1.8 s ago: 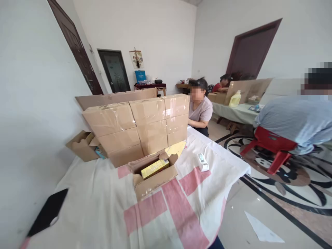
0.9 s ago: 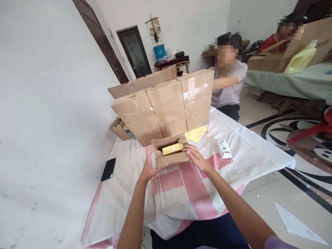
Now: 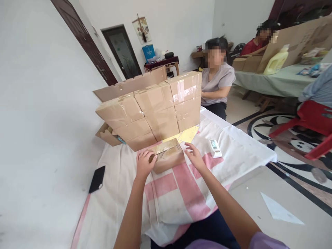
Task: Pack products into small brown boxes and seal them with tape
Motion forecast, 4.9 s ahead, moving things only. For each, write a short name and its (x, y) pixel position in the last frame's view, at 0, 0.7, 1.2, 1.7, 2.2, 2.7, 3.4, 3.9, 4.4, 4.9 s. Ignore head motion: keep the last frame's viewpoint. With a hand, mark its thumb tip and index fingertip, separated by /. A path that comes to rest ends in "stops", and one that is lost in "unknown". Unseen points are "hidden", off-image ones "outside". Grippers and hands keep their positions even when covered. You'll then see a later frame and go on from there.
strip of clear tape: hidden hidden hidden hidden hidden hidden (176, 190) (157, 182) (160, 181) (159, 180)
left hand: (155, 157)/(156, 154) (197, 159)/(196, 150) (220, 159)/(213, 141) (220, 159)/(215, 144) (220, 159)/(215, 144) (221, 158)/(215, 143) (176, 192)/(177, 194) (158, 182)/(159, 186) (161, 180)/(162, 184) (160, 181)/(161, 185)
right hand: (187, 150)/(187, 145) (217, 147)/(218, 151) (214, 148)/(215, 150) unknown

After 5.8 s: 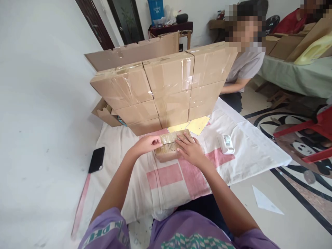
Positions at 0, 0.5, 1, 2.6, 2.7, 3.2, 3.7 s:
small brown cardboard box with yellow product: (171, 146) (170, 146) (170, 145) (232, 110) stops
left hand: (162, 144)/(158, 147) (161, 147)/(157, 146) (161, 138)/(158, 136) (169, 199)/(167, 186) (157, 200)/(155, 187) (130, 150)/(133, 149) (132, 147)/(134, 147)
right hand: (178, 148)/(175, 140) (178, 148)/(175, 140) (182, 148)/(183, 133) (192, 157)/(196, 142) (179, 166)/(179, 153) (118, 142)/(115, 135) (94, 114)/(96, 113)

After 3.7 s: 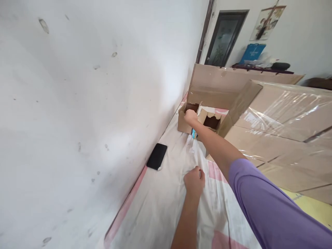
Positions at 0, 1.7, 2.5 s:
small brown cardboard box with torn flaps: (187, 118) (223, 182) (223, 182)
blue product packet: (194, 133) (216, 137) (261, 212)
left hand: (200, 171)/(200, 173) (205, 139)/(206, 137) (266, 215)/(261, 217)
right hand: (183, 114)/(184, 113) (277, 204)/(268, 195) (284, 208)/(280, 208)

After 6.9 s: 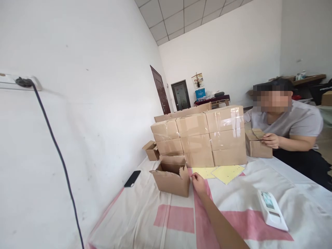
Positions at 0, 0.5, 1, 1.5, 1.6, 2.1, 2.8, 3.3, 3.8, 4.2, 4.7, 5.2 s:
small brown cardboard box with torn flaps: (172, 176) (172, 176) (170, 175) (175, 181) (176, 181) (175, 186) (184, 193) (176, 194) stops
right hand: (193, 177)/(192, 180) (191, 176)/(191, 179) (186, 176)/(186, 169) (188, 174)/(187, 167) (188, 175)/(188, 166) (190, 171)/(184, 178) (198, 175)/(193, 173) (309, 235)/(308, 240) (271, 201)/(274, 212) (266, 207)/(270, 213) (269, 213)/(278, 221) (264, 217)/(275, 227)

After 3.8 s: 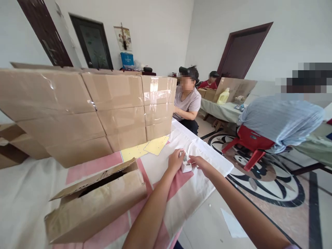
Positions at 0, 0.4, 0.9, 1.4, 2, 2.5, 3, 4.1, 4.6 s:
left hand: (184, 150)/(186, 149) (189, 169)/(183, 146) stops
right hand: (187, 154)/(187, 161) (184, 160)/(185, 162) (187, 163)/(189, 166) (184, 168)/(188, 171) (187, 167)/(188, 170) (187, 166)/(188, 171) (188, 161)/(189, 171) stops

